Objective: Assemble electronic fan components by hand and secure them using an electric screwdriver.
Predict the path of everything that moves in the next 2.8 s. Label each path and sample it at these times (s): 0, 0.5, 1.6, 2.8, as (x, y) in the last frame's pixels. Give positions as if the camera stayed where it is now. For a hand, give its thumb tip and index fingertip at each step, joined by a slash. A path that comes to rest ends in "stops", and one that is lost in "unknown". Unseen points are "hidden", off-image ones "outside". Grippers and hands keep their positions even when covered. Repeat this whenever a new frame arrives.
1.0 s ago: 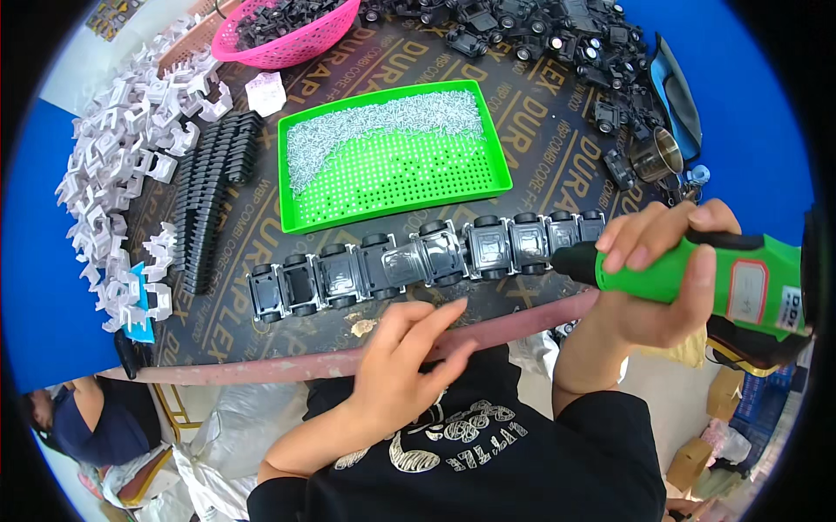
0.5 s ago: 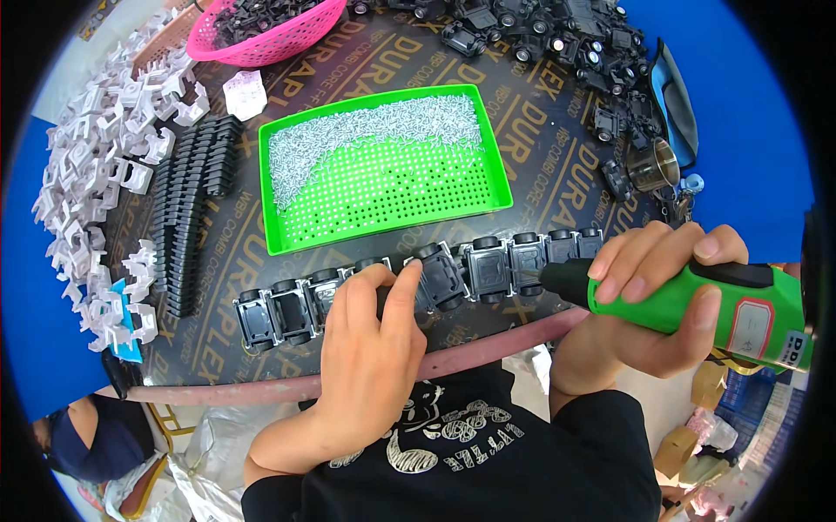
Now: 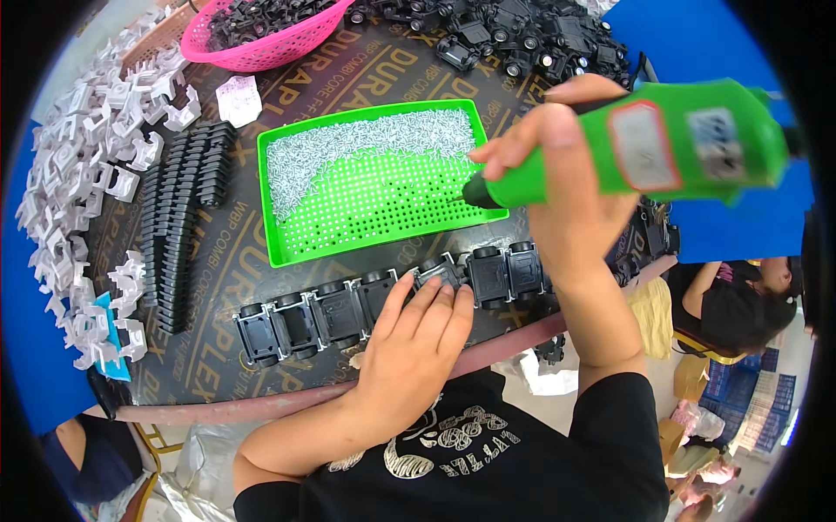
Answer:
green electric screwdriver: (634, 146) (592, 130) (582, 326) (588, 127)
black toy car chassis: (257, 335) (261, 335) (288, 313) (288, 313)
black toy car chassis: (440, 281) (434, 286) (432, 293) (431, 299)
left hand: (442, 334)/(465, 294) (298, 372)/(244, 288) (429, 336)/(418, 275) (427, 339)/(421, 274)
right hand: (550, 108)/(554, 84) (505, 104)/(511, 90) (479, 354)/(517, 267) (518, 102)/(525, 86)

